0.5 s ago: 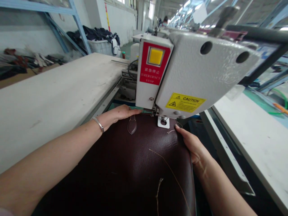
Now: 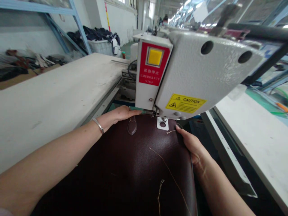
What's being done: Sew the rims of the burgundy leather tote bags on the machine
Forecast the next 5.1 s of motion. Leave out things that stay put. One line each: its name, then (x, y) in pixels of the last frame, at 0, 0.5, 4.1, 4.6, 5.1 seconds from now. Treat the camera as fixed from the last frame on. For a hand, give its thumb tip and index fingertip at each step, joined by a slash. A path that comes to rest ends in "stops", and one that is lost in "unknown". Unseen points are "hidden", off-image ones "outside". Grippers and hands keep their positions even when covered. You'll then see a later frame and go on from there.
burgundy leather tote bag: (133, 167) (130, 167) (131, 208) outside outside
right hand: (173, 128)/(165, 128) (173, 128)/(166, 128) (191, 195)/(188, 186) (144, 167)/(149, 164) unknown

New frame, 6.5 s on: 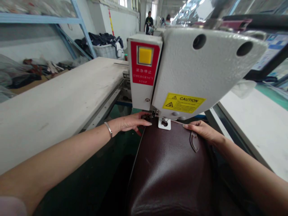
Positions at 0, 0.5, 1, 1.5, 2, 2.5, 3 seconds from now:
left hand: (152, 125)/(154, 117) (153, 122)/(155, 119) (153, 123)/(155, 120) (157, 131)/(163, 119) (156, 131)/(163, 118) (158, 133)/(159, 114) (160, 134)/(160, 115)

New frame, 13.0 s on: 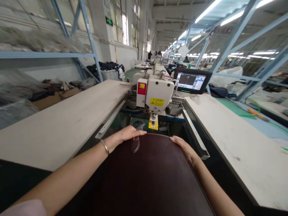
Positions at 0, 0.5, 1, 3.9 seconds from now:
burgundy leather tote bag: (142, 179) (135, 154) (133, 146) (135, 142)
left hand: (147, 131)/(136, 136) (144, 121)/(133, 123) (143, 117)/(135, 120) unknown
right hand: (170, 139)/(173, 143) (162, 131)/(162, 130) (159, 126)/(157, 129) (158, 126)/(158, 126)

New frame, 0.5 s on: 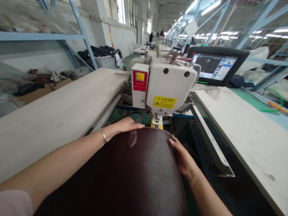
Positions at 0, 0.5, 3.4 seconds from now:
burgundy leather tote bag: (133, 174) (130, 160) (133, 154)
left hand: (145, 126)/(131, 128) (143, 119)/(133, 122) unknown
right hand: (170, 140)/(168, 136) (165, 132)/(161, 133) (164, 132)/(163, 130)

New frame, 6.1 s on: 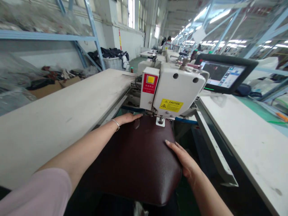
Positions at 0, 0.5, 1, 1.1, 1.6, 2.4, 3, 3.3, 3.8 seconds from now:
burgundy leather tote bag: (135, 159) (126, 201) (136, 203) (137, 208) (160, 191) (165, 156) (166, 154) stops
left hand: (143, 115)/(135, 123) (149, 155)/(138, 155) (178, 209)/(172, 200) (171, 189)/(167, 181) (149, 147)/(145, 146) (154, 122)/(156, 120) stops
right hand: (166, 141)/(164, 141) (186, 188)/(186, 177) (143, 155)/(150, 158) (148, 157)/(155, 162) (177, 151)/(191, 157) (175, 123)/(180, 128) stops

